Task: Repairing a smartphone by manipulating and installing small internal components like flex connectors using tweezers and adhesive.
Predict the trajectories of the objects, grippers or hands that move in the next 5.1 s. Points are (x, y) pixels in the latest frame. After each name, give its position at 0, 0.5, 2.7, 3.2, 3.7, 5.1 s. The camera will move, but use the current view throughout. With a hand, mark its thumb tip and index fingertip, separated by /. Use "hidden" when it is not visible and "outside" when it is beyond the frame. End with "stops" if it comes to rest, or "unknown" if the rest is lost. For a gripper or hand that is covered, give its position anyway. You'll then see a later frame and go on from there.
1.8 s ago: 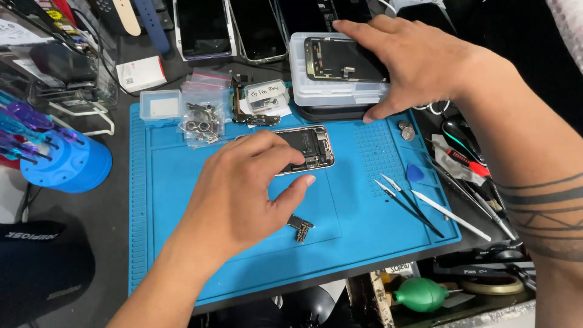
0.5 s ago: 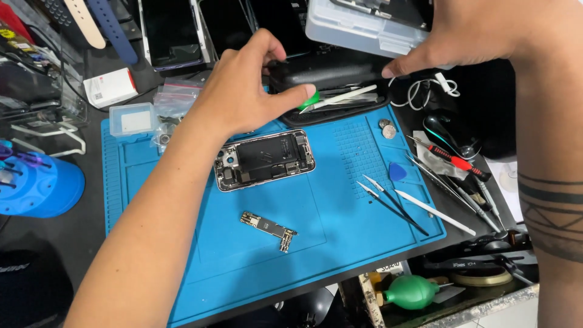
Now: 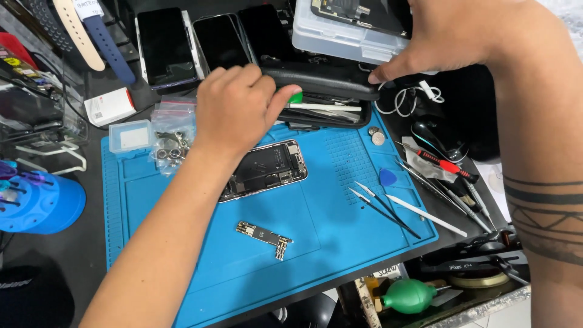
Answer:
clear plastic box with phone screen: (353, 29) (351, 23) (338, 3) (338, 4) (338, 5) (326, 90)
black zippered tool case: (321, 95) (318, 93) (309, 87) (307, 86) (304, 85) (321, 116)
left hand: (298, 87)/(262, 102) (282, 112)/(293, 89) (364, 107)/(363, 111) (363, 108)/(369, 107) (362, 100)/(365, 108) (273, 177)/(271, 183)
right hand: (378, 84)/(417, 25) (376, 83)/(407, 22) (369, 60)/outside unknown

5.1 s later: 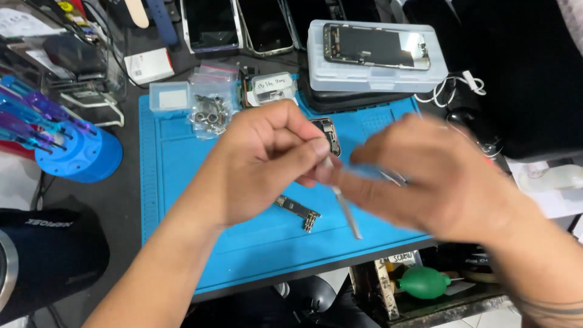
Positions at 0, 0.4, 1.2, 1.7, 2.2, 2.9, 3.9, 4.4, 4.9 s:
L-shaped phone logic board: (298, 210) (298, 210) (313, 219) (314, 219) (313, 224) stops
thin metal pry blade: (344, 206) (390, 219) (325, 219) (328, 220) (329, 221) (343, 225) (348, 225) (345, 228) (341, 236)
left hand: (325, 145)/(321, 152) (300, 221)/(307, 194) (281, 215)/(283, 230) (276, 215)/(280, 231) (280, 216)/(283, 231) (291, 218)/(287, 233) (302, 214)/(305, 233) (302, 210)/(295, 230) (300, 212)/(291, 228)
right hand: (341, 185)/(329, 158) (362, 223)/(352, 211) (354, 237)/(334, 231) (354, 232)/(337, 228) (351, 228)/(338, 226) (348, 232)/(332, 226) (337, 232)/(330, 231) (338, 233)/(329, 233) (343, 240)/(328, 238)

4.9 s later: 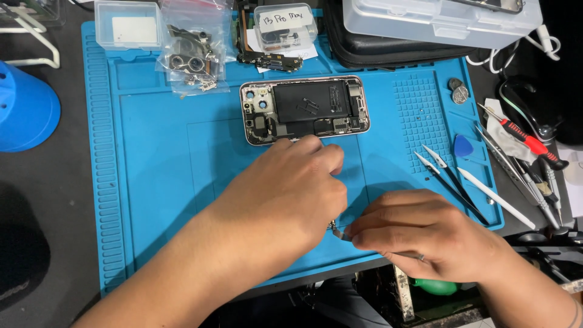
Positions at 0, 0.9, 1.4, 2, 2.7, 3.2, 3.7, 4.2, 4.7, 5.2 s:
L-shaped phone logic board: (332, 224) (332, 224) (328, 215) (335, 188) (338, 188) stops
thin metal pry blade: (375, 244) (383, 244) (383, 252) (378, 243) (373, 239) (367, 242) (372, 238) (367, 243) (362, 250) (331, 229)
left hand: (313, 202)/(302, 223) (313, 204)/(302, 226) (306, 200)/(319, 211) (290, 189)/(308, 200) (301, 198)/(287, 217) (316, 191)/(288, 216) (315, 188)/(287, 216) (317, 188)/(287, 215) (302, 193)/(286, 214) (306, 192)/(286, 215)
right hand: (380, 252)/(355, 244) (381, 250)/(362, 245) (386, 260)/(363, 247) (366, 246)/(353, 237) (355, 239)/(348, 234) (361, 248)/(346, 239) (360, 241)/(348, 235) (358, 248)/(344, 239) (351, 252)/(346, 245) (345, 252)/(346, 247)

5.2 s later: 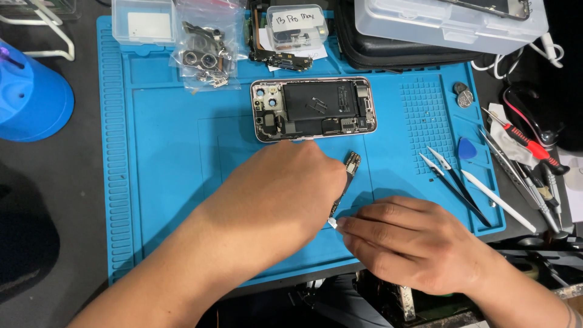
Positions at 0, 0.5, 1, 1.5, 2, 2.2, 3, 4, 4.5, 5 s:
L-shaped phone logic board: (347, 184) (347, 184) (347, 183) (346, 185) (346, 183) (351, 184) (354, 202) (346, 206) (365, 195) (388, 210)
thin metal pry blade: (338, 225) (375, 240) (372, 242) (337, 226) (402, 232) (422, 230) (444, 236) hidden hidden (474, 189)
left hand: (313, 189)/(294, 210) (319, 187)/(296, 212) (314, 192)/(295, 212) (298, 203)/(293, 211) (311, 193)/(295, 213) (301, 189)/(310, 209) (327, 189)/(331, 197) (308, 191)/(326, 204) (330, 193)/(344, 200) (358, 237)/(365, 219)
right hand: (352, 248)/(353, 243) (367, 243)/(351, 234) (364, 246)/(348, 235) (349, 246)/(350, 241) (381, 235)/(371, 229) (398, 230)/(388, 224) (409, 238)/(402, 229) (467, 214)/(427, 210) (463, 250)/(474, 229) (421, 187)/(406, 177)

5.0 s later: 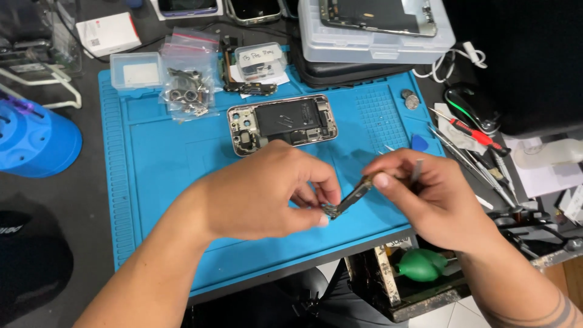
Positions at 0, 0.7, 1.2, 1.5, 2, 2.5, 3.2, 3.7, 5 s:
L-shaped phone logic board: (349, 200) (322, 191) (313, 200) (307, 203) (315, 198) (311, 201) (310, 203) stops
thin metal pry blade: (416, 173) (451, 145) hidden hidden hidden hidden hidden hidden hidden
long silver tweezers: (475, 168) (475, 168) (475, 168) (473, 161) (494, 115) (437, 221) (389, 241) (379, 245) (371, 251)
left hand: (324, 223)/(329, 209) (332, 199)/(328, 199) (312, 207)/(315, 200) (297, 209)/(292, 208) (299, 206)/(282, 210) (278, 198)/(275, 220) (258, 201)/(265, 222) (266, 197)/(268, 220) (269, 201)/(273, 221)
right hand: (375, 178)/(363, 172) (471, 167)/(461, 149) (484, 179)/(476, 166) (493, 166)/(489, 158) (485, 140)/(508, 111) (395, 219)/(388, 202) (353, 231)/(349, 217) (341, 237)/(336, 226) (337, 236)/(329, 222)

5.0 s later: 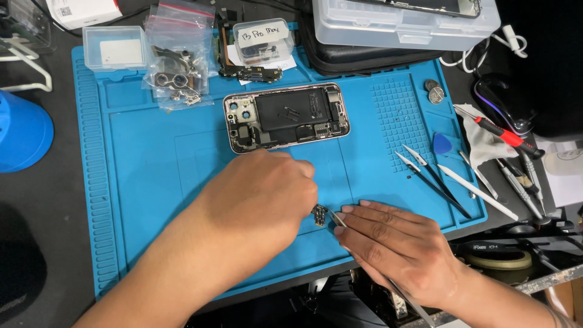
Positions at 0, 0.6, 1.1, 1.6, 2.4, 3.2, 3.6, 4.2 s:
long silver tweezers: (386, 275) (386, 275) (387, 276) (396, 264) (401, 258) (390, 270) stops
left hand: (269, 203)/(274, 227) (274, 205)/(276, 225) (273, 208)/(276, 226) (274, 208)/(277, 225) (272, 207)/(274, 226) (276, 205)/(278, 229) (280, 200)/(288, 223) (280, 204)/(290, 225)
right hand: (345, 248)/(337, 232) (348, 251)/(336, 232) (351, 251)/(337, 231) (351, 245)/(342, 228) (350, 239)/(343, 226) (358, 254)/(345, 237) (352, 251)/(343, 234) (347, 247)/(344, 232)

